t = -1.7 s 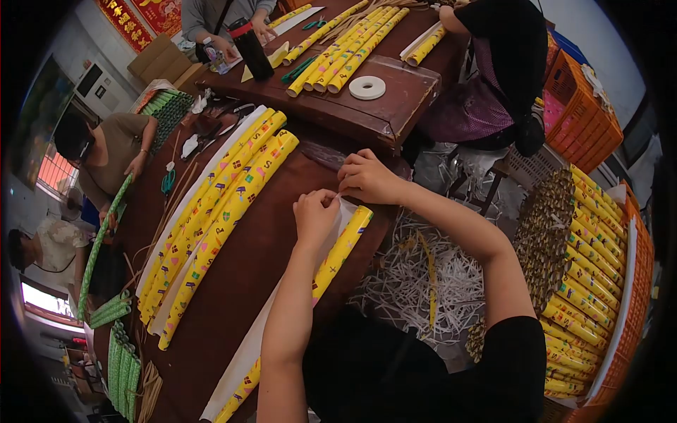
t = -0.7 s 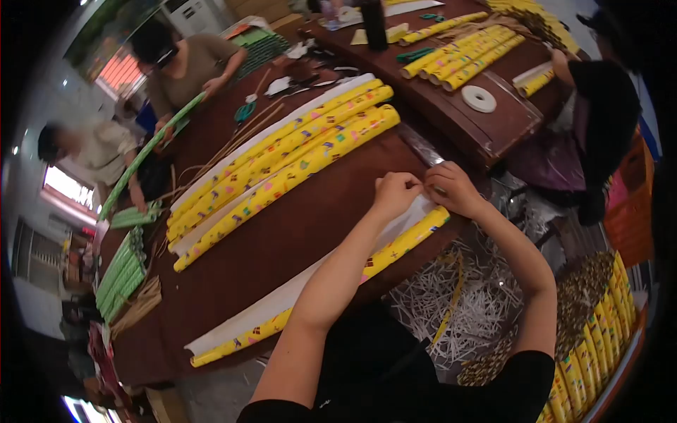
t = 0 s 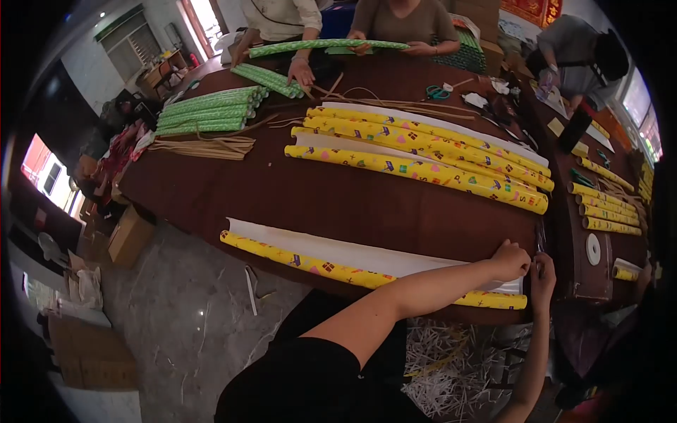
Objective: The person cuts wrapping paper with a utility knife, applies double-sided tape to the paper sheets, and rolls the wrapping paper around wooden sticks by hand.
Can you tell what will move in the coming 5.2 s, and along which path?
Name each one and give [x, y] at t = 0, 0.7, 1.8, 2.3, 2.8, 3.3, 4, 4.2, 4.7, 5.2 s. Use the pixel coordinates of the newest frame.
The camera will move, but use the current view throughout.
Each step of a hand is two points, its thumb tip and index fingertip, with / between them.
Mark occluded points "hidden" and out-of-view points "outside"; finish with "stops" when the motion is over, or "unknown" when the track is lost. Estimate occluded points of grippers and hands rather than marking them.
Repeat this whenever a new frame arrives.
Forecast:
yellow patterned wrapping paper roll: [376, 275] [369, 273] [338, 266] [370, 270] [375, 278] [397, 282] [398, 282] [382, 278] [294, 261] [296, 262]
left hand: [522, 273]/[520, 274] [542, 250]/[536, 251] [309, 276]/[307, 254] [307, 272]/[309, 254] [304, 271]/[301, 261] [243, 225]/[236, 213] [232, 216]/[221, 197] [233, 220]/[222, 202] stops
right hand: [533, 265]/[537, 259] [498, 302]/[508, 283] [472, 303]/[476, 288] [287, 247]/[279, 235] [247, 223]/[243, 222] [243, 221]/[237, 217] [236, 225]/[235, 222] [240, 222]/[240, 220] stops

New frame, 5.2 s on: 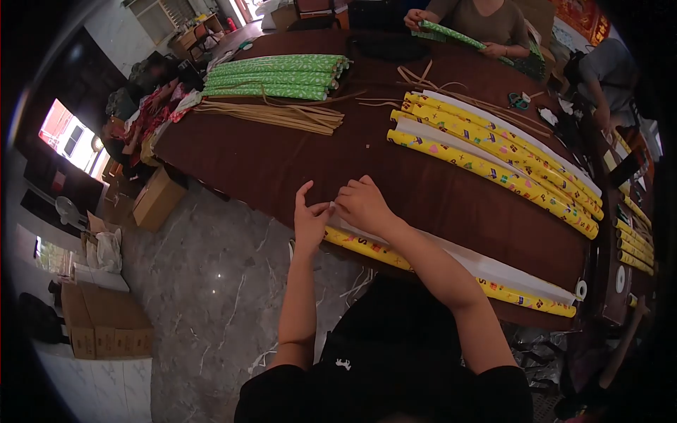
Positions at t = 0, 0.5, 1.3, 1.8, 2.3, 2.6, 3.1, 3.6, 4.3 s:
yellow patterned wrapping paper roll: [404, 259] [405, 258] [429, 252] [449, 269] [472, 281] [485, 285] [489, 283] [493, 287] [499, 284]
white tape backing strip: hidden [335, 199] [400, 183] [459, 195] [573, 253] [627, 272] hidden [617, 347] hidden
left hand: [332, 209]/[313, 183] [333, 209]/[314, 183] [434, 278]/[434, 265] [433, 286]/[439, 266] stops
right hand: [341, 209]/[342, 207] [341, 203]/[342, 200] [399, 147]/[394, 152] [491, 112]/[479, 113] [639, 197]/[634, 199] unknown

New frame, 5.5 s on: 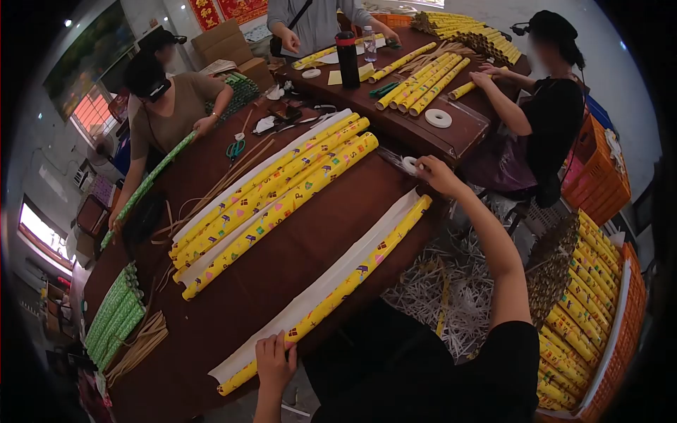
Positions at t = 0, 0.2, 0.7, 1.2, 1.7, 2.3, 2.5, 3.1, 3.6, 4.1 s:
yellow patterned wrapping paper roll: [344, 283] [338, 289] [313, 301] [305, 306] [323, 281] [311, 293] [314, 292] [309, 297] [317, 294] [327, 286]
white double-sided tape roll: [410, 165] [377, 158] [373, 170] stops
long brown paper strip: hidden hidden hidden hidden [139, 351] [112, 359] [118, 348] [104, 326] [135, 273] [148, 205]
left hand: [293, 349]/[282, 333] [291, 348]/[283, 333] [292, 336]/[284, 325] [296, 335]/[287, 321] [307, 335]/[285, 315] [296, 332]/[289, 321] stops
right hand: [418, 172]/[415, 167] [389, 166]/[384, 160] [255, 270]/[246, 263] [161, 339]/[160, 336] [164, 323]/[164, 322] [110, 316]/[112, 316] [100, 294]/[103, 296] [96, 235]/[94, 238] [109, 170]/[106, 172] outside

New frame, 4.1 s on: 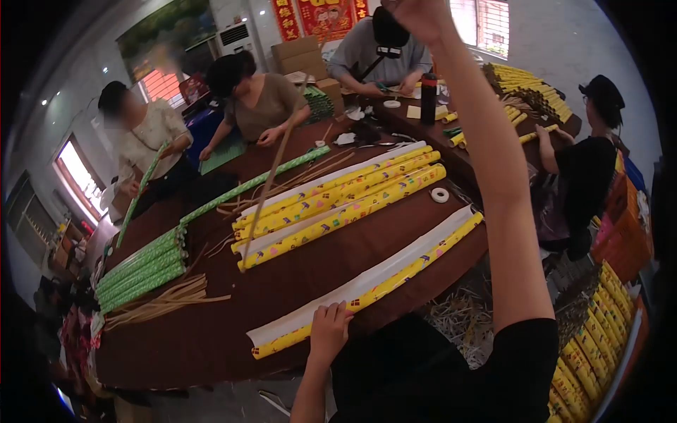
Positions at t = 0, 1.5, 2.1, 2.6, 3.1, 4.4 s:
yellow patterned wrapping paper roll: [386, 281] [362, 297] [391, 275] [400, 266] [341, 307] [341, 307]
long brown paper strip: [279, 153] [337, 305] [359, 307] [362, 309] [350, 318] [328, 315]
left hand: [350, 319]/[346, 304] [344, 316]/[341, 305] [338, 317]/[333, 307] [267, 334]/[265, 330] [261, 341]/[259, 339] [247, 334]/[244, 333]
right hand: [378, 3]/[366, 1] [275, 277]/[274, 277] [272, 307]/[269, 307] [283, 329]/[278, 323] [288, 330]/[279, 329] [286, 317]/[278, 319]

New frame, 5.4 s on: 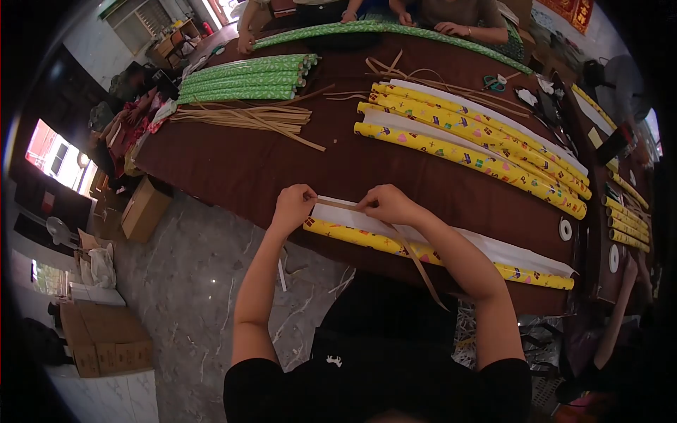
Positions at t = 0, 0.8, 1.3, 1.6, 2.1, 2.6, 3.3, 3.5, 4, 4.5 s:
yellow patterned wrapping paper roll: [425, 249] [431, 250] [434, 251] [432, 251] [449, 253] [448, 255] [455, 255] [456, 254] [460, 258] [464, 257]
long brown paper strip: [406, 243] [403, 240] [412, 244] [425, 233] [450, 228] [448, 230] [454, 232] [454, 231] [464, 234] [469, 234]
left hand: [314, 199]/[313, 196] [364, 226]/[363, 215] [364, 226]/[365, 212] [365, 227]/[366, 212] [362, 228]/[366, 212] [366, 228]/[369, 214] [404, 236]/[399, 222] [427, 244]/[424, 228] [447, 253]/[445, 237] [446, 254]/[444, 234]
right hand: [367, 212]/[358, 209] [367, 213]/[359, 207] [381, 223]/[385, 211] [431, 237]/[439, 223] [455, 234]/[466, 219] [453, 232]/[465, 218] [454, 233]/[466, 219] [454, 233]/[465, 218] [462, 237]/[473, 224] [549, 270]/[547, 273]

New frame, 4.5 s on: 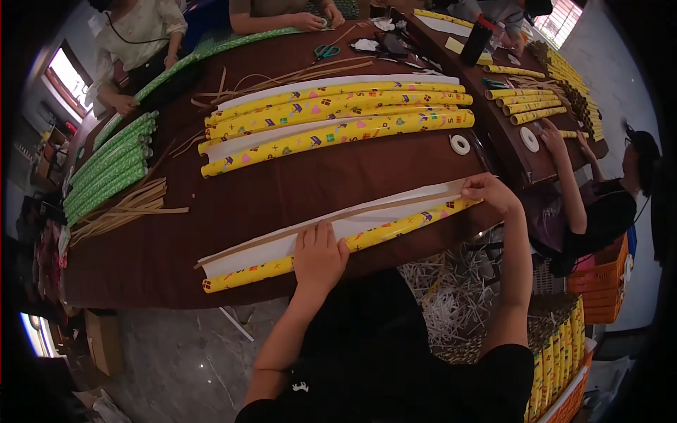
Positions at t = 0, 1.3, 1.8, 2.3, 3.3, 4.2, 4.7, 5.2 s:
yellow patterned wrapping paper roll: [362, 233] [377, 230] [385, 228] [387, 228] [395, 227] [325, 248] stops
long brown paper strip: [347, 214] [351, 211] [353, 207] [351, 204] [355, 197] [355, 197] [347, 206] [346, 205]
left hand: [339, 242]/[326, 225] [341, 241]/[328, 224] [340, 242]/[329, 224] [339, 243]/[329, 224] [346, 259]/[340, 243] [322, 266]/[317, 247] stops
right hand: [459, 193]/[460, 197] [463, 178]/[467, 176] [469, 175]/[474, 172] [475, 173]/[481, 168] [498, 164]/[503, 160] [376, 248]/[366, 231] [374, 248]/[363, 224] [358, 229]/[360, 223]

